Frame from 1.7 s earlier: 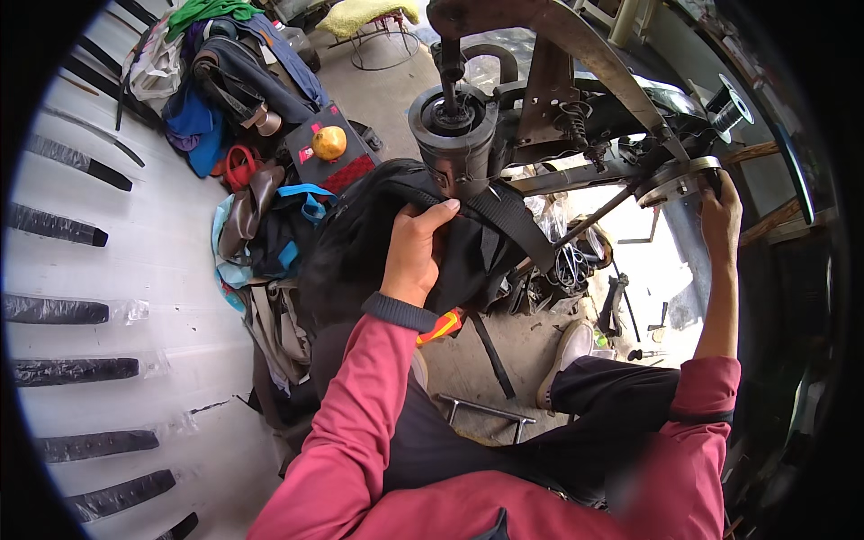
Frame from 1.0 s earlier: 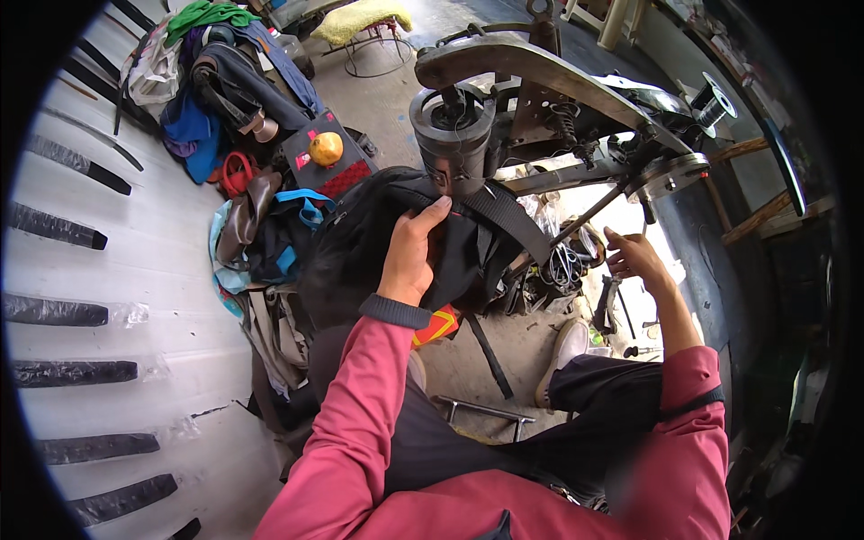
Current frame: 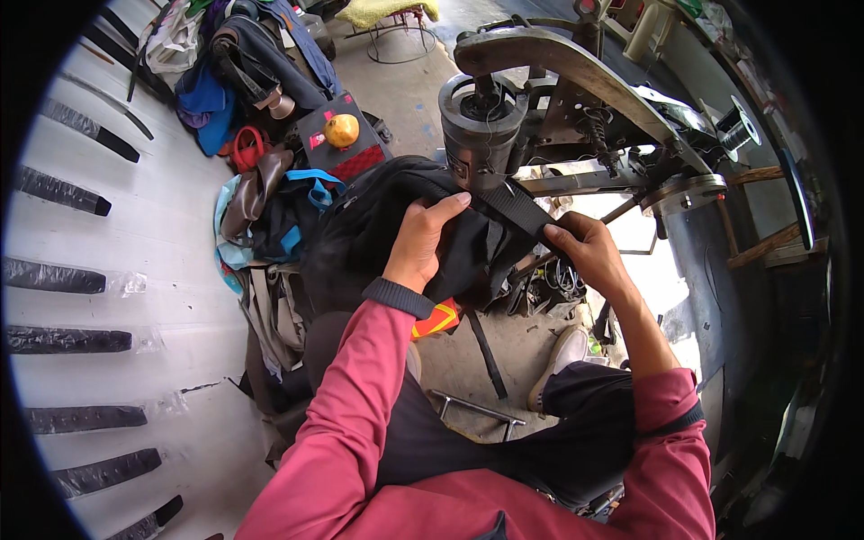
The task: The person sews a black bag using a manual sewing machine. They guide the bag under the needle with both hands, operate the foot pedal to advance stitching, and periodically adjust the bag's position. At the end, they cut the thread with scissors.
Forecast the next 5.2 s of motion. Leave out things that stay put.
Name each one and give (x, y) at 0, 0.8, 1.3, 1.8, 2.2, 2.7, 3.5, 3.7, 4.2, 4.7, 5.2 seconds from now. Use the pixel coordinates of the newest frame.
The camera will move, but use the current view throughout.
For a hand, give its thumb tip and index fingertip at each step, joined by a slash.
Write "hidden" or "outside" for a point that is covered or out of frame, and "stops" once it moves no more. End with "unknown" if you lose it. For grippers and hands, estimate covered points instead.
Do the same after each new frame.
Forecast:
left hand: (466, 196)/(465, 192) (467, 202)/(470, 201) (462, 202)/(465, 203) (461, 203)/(466, 202) (463, 202)/(467, 199) (465, 200)/(470, 202) (465, 207)/(469, 209) stops
right hand: (549, 228)/(553, 236) (651, 223)/(655, 240) (718, 197)/(718, 209) (648, 220)/(647, 232) (685, 216)/(687, 221) (710, 203)/(709, 209) (648, 226)/(648, 233) (702, 197)/(696, 201) (654, 212)/(653, 222) (648, 225)/(648, 231) (710, 202)/(711, 204)

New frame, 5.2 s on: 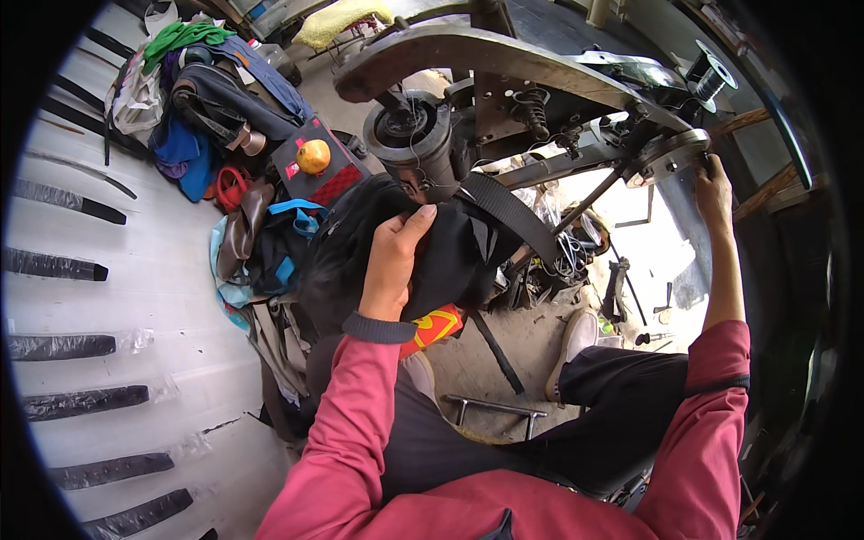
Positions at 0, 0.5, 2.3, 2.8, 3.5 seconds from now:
black bag: (367, 248) (442, 269) (340, 270) (400, 270) (368, 242)
left hand: (430, 204)/(439, 219) (449, 233)/(410, 178) (438, 211)/(420, 204) (413, 172)/(425, 159) (478, 158)/(477, 165)
right hand: (699, 159)/(700, 161) (626, 197)/(631, 184) (657, 189)/(656, 188) (677, 163)/(675, 165) (649, 187)/(649, 190)

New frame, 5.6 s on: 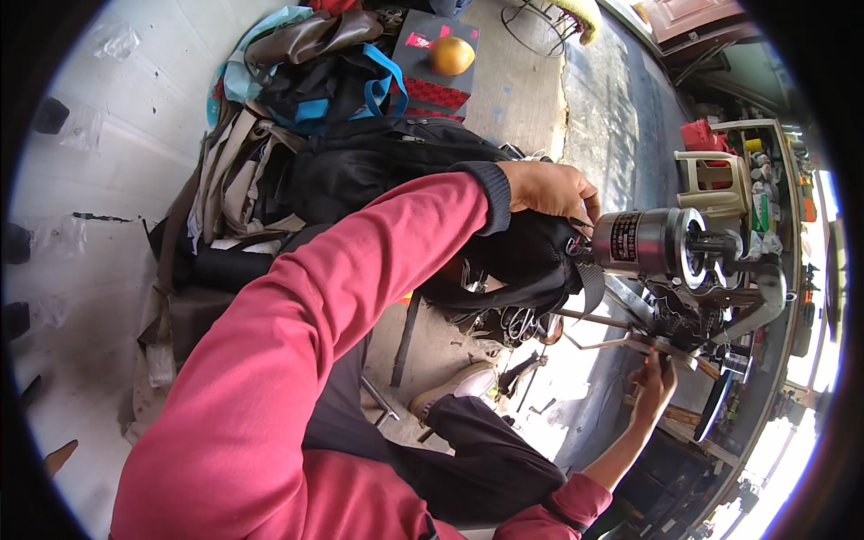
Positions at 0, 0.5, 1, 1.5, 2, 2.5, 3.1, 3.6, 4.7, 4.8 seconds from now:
black bag: (445, 165) (446, 163) (445, 164) (440, 166) (435, 168) (456, 236) (429, 173) (425, 178) (456, 250) (457, 250)
left hand: (592, 236)/(594, 228) (592, 237)/(593, 229) (584, 230)/(591, 230) (581, 231)/(587, 230) (579, 230)/(584, 230) (583, 251)/(575, 222) (578, 233)/(555, 226) (586, 232)/(554, 232) (580, 231)/(564, 230) (581, 231)/(563, 233)
right hand: (651, 355)/(648, 355) (619, 346)/(616, 345) (621, 347)/(619, 347) (646, 353)/(643, 357) (674, 365)/(669, 368) (616, 342)/(612, 348) (664, 357)/(661, 354) (624, 346)/(620, 348) (648, 355)/(645, 357) (621, 347)/(619, 350)

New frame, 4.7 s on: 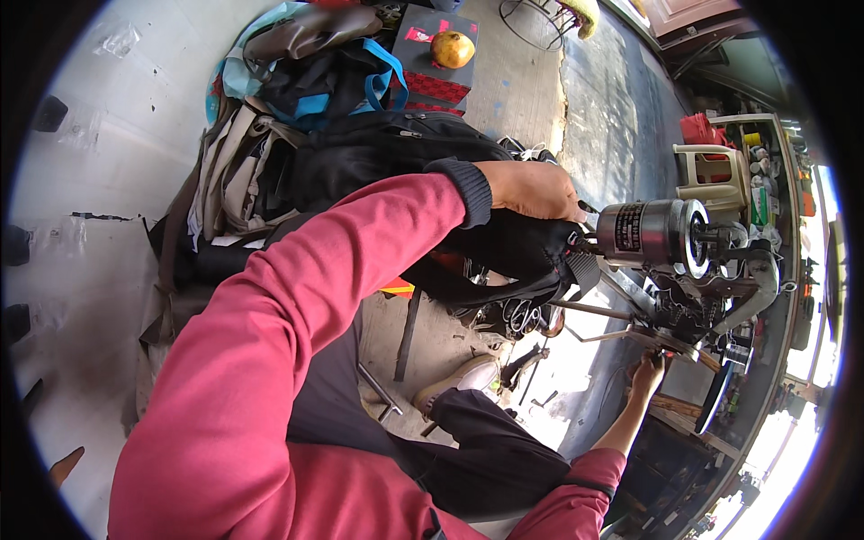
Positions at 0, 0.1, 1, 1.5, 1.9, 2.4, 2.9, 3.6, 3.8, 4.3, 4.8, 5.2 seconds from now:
black bag: (459, 243) (460, 243) (428, 164) (466, 237) (504, 242) (497, 248) (493, 241) (483, 233) (479, 233) (488, 235) (502, 238) (507, 258)
left hand: (582, 223)/(566, 222) (583, 223)/(565, 225) (577, 223)/(570, 227) (573, 224)/(569, 222) (557, 216)/(561, 221) (515, 194)/(530, 203) (515, 195)/(528, 206) (501, 196)/(505, 199) (501, 197)/(503, 198) (519, 202)/(509, 203) (552, 186)/(558, 191) (542, 236)/(562, 238)
right hand: (649, 347)/(647, 349) (623, 339)/(621, 342) (681, 357)/(678, 360) (644, 344)/(639, 347) (664, 353)/(664, 356) (660, 345)/(659, 341) (615, 337)/(616, 335) (617, 336)/(617, 338) (608, 327)/(607, 330) (679, 356)/(676, 357) (608, 332)/(608, 332) (609, 331)/(611, 331)

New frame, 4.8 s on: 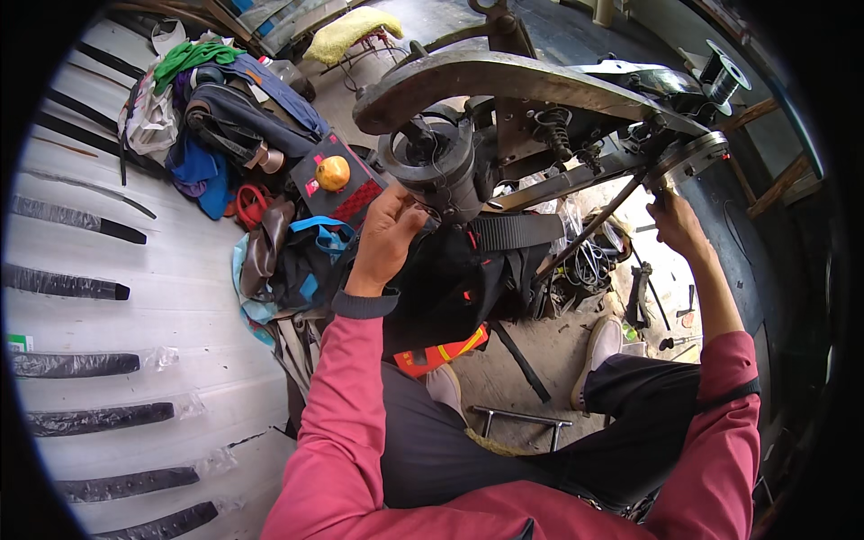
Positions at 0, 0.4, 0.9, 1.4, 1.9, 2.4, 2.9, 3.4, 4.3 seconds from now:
black bag: (435, 273) (455, 279) (436, 277) (425, 286) (427, 280) (422, 279) (418, 287) (422, 285) (429, 284)
left hand: (425, 204)/(434, 200) (439, 251)/(458, 231) (415, 207)/(428, 177) (477, 247)/(465, 217) (464, 234)/(462, 214) (457, 225)/(470, 210) (443, 232)/(461, 202) (460, 212)/(462, 226) (458, 209)/(471, 212)
right hand: (653, 206)/(657, 204) (652, 205)/(657, 201) (655, 204)/(658, 202) (652, 205)/(656, 215) (720, 166)/(720, 158) (692, 170)/(691, 173) (658, 203)/(659, 200) (650, 200)/(654, 212) (720, 152)/(721, 156)

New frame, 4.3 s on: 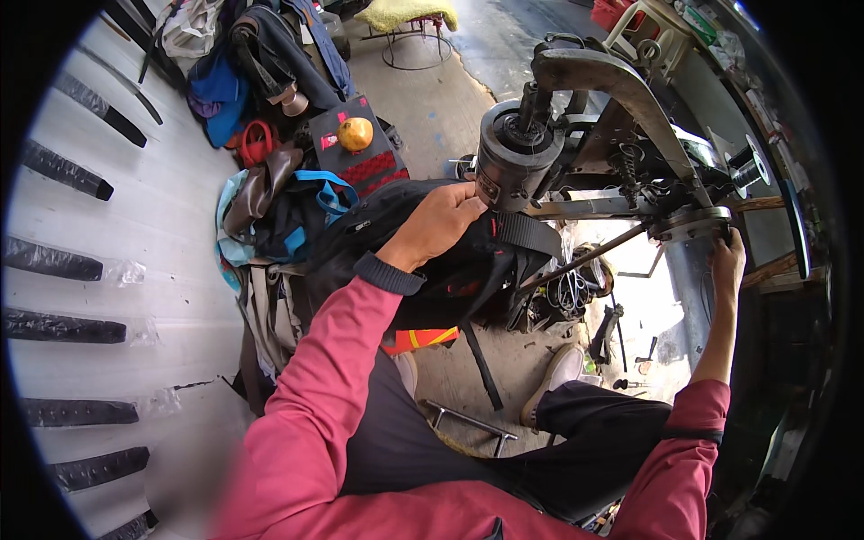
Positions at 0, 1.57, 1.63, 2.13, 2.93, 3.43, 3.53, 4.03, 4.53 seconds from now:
left hand: (487, 201)/(495, 208) (489, 199)/(501, 202) (491, 198)/(503, 200) (498, 190)/(509, 193) (501, 188)/(509, 188) (500, 185)/(509, 186) (498, 185)/(508, 187) (493, 184)/(508, 184) (488, 191)/(499, 181)
right hand: (719, 226)/(719, 230) (683, 239)/(680, 236) (707, 234)/(703, 227) (656, 253)/(653, 255) (688, 239)/(684, 242) (654, 252)/(656, 255) (666, 245)/(664, 247) (661, 251)/(663, 258) (712, 238)/(712, 235)

